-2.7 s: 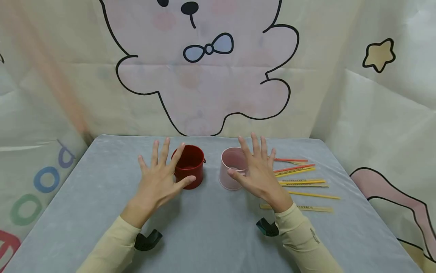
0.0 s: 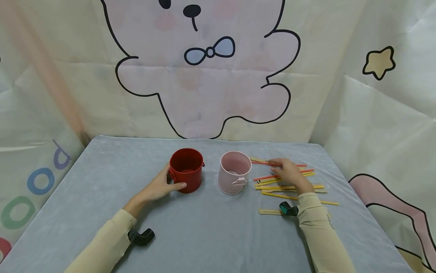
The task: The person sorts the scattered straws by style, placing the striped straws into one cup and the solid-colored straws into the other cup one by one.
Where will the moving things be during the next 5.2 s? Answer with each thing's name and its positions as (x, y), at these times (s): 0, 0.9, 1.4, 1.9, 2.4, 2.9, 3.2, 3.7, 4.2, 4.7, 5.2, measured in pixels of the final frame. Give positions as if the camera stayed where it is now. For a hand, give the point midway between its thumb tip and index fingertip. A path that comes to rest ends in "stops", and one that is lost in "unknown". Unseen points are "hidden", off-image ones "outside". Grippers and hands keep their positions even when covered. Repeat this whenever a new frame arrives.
red plastic straw: (278, 165) (278, 166) (277, 152) (276, 142) (284, 128) (287, 122) (269, 124) (221, 133) (207, 141) (203, 142) (191, 139)
right hand: (273, 165) (277, 167) (282, 154) (280, 143) (282, 134) (279, 128) (263, 127) (220, 135) (204, 148) (201, 152) (218, 149)

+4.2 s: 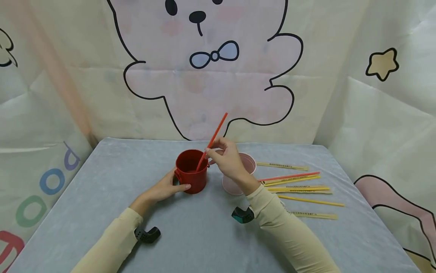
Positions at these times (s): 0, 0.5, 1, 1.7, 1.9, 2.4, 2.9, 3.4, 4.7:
red plastic straw: (212, 142) (208, 143) (196, 140) stops
right hand: (209, 148) (207, 152) (222, 150) (264, 160) (272, 160) (284, 161) (285, 166) (285, 172) (288, 176)

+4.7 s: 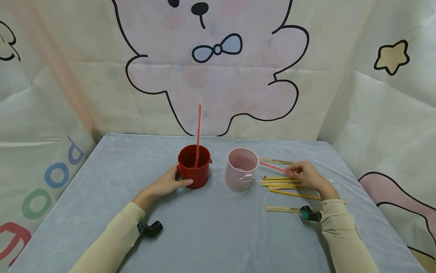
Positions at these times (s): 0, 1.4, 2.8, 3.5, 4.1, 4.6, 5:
red plastic straw: (288, 172) (298, 145) (269, 122) (233, 126) (213, 135) (213, 137) (208, 136)
right hand: (292, 173) (300, 148) (269, 121) (233, 126) (211, 140) (211, 142) (218, 138)

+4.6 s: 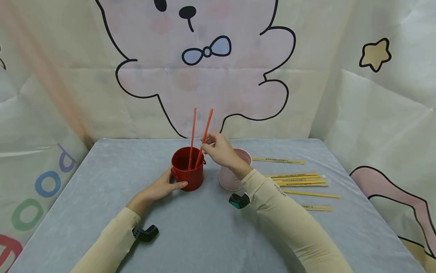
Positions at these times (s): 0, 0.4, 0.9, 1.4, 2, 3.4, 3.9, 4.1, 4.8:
yellow plastic straw: (290, 179) (290, 179) (290, 179) (290, 179) (290, 179) (287, 180) (288, 178) (289, 175) (285, 160)
right hand: (204, 144) (210, 139) (222, 142) (251, 150) (279, 161) (288, 180) (290, 179) (292, 176) (289, 161)

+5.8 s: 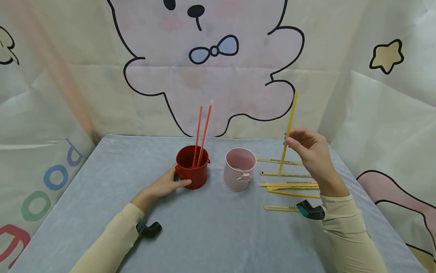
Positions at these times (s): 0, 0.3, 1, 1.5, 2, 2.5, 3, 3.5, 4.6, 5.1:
yellow plastic straw: (288, 134) (290, 129) (274, 128) (262, 126) (244, 134) (232, 139) (220, 144) (217, 146) (216, 151) (216, 151)
right hand: (291, 139) (291, 135) (273, 130) (259, 127) (244, 134) (231, 142) (218, 151) (214, 153) (228, 146) (248, 154)

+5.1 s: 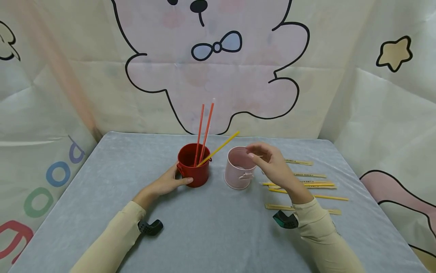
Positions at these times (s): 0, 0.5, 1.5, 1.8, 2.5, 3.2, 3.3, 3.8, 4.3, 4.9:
yellow plastic straw: (305, 184) (305, 184) (305, 184) (301, 185) (301, 185) (303, 187) (304, 186) (304, 177) (300, 162) (293, 149)
right hand: (251, 153) (273, 161) (302, 182) (304, 186) (305, 186) (307, 188) (308, 187) (309, 178) (303, 165) (284, 157)

